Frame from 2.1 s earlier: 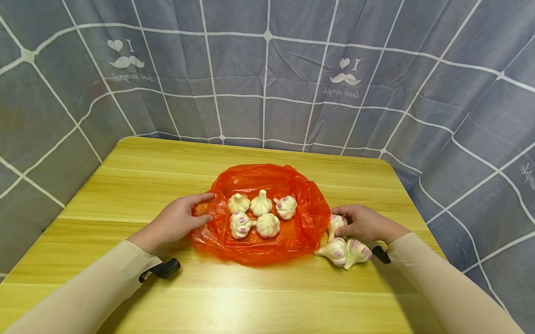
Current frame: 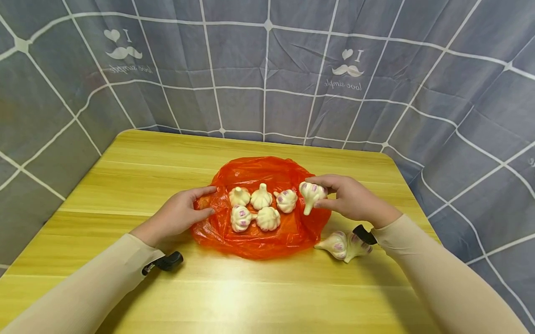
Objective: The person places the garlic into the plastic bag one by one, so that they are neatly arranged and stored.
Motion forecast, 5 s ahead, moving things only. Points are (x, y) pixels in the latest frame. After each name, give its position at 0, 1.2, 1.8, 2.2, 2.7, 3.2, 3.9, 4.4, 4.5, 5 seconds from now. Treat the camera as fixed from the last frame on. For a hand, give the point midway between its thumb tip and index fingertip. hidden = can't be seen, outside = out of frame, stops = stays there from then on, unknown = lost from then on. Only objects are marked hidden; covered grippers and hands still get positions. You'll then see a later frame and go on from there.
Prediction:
white garlic bulb with purple streaks: (312, 195) (290, 206) (289, 207) (289, 208) (289, 209) (288, 210) (289, 216) stops
right hand: (307, 194) (285, 207) (284, 209) (283, 209) (282, 210) (282, 210) (284, 208) (301, 210) (310, 211) (341, 222)

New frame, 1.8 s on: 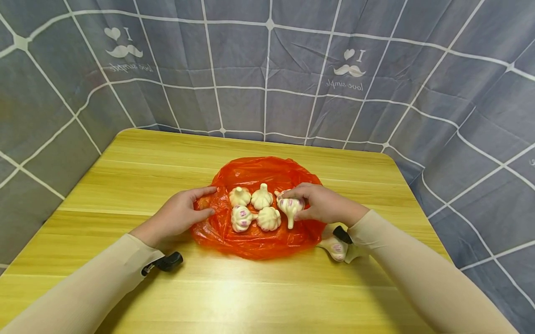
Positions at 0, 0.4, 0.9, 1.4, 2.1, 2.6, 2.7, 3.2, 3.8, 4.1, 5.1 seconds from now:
white garlic bulb with purple streaks: (354, 252) (354, 252) (354, 252) (354, 252) (354, 252) (354, 252) (354, 252) (354, 252) (354, 252) (354, 252) (360, 243)
right hand: (285, 209) (284, 210) (283, 210) (282, 210) (285, 209) (302, 210) (311, 211) (342, 222) (351, 238) (352, 242) (354, 246)

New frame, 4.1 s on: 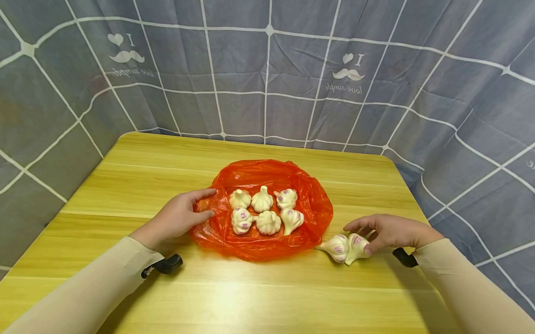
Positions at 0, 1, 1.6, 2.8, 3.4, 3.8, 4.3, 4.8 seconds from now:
white garlic bulb with purple streaks: (357, 247) (358, 245) (358, 244) (364, 234) (354, 213) (332, 201) (309, 195) (289, 193)
right hand: (352, 244) (354, 248) (354, 248) (361, 236) (351, 215) (329, 204) (306, 196) (286, 193)

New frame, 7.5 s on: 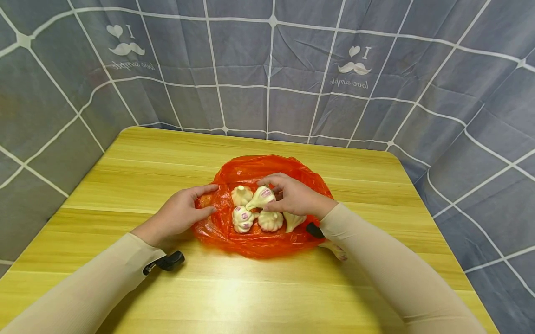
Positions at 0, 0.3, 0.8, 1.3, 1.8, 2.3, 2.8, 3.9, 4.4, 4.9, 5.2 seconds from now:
right hand: (258, 197) (259, 197) (263, 193) (280, 193) (305, 199) (331, 218) (334, 235) (335, 250) (339, 252) stops

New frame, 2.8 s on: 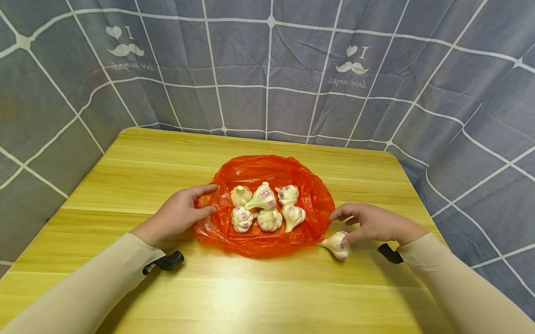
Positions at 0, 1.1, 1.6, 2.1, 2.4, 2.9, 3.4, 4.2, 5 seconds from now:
white garlic bulb with long stem: (338, 245) (339, 243) (343, 244) (344, 245) (343, 244) (343, 244) (343, 245) (348, 236) (318, 201)
right hand: (333, 234) (334, 249) (337, 251) (338, 253) (339, 253) (338, 253) (339, 254) (344, 244) (309, 205)

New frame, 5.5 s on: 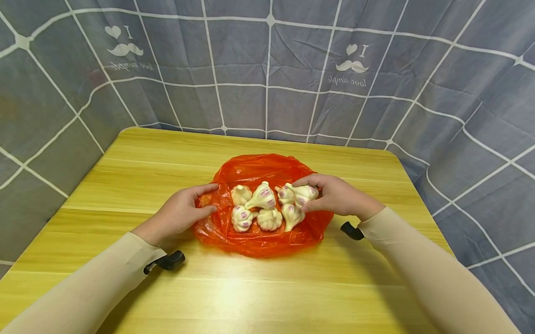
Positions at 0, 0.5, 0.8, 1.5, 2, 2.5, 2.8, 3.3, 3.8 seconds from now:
white garlic bulb with long stem: (304, 195) (289, 193) (283, 194) (277, 196) (277, 199) (277, 199) (276, 198) (277, 201) (278, 203)
right hand: (295, 198) (279, 196) (273, 197) (269, 199) (270, 200) (270, 200) (270, 200) (271, 202) (271, 206)

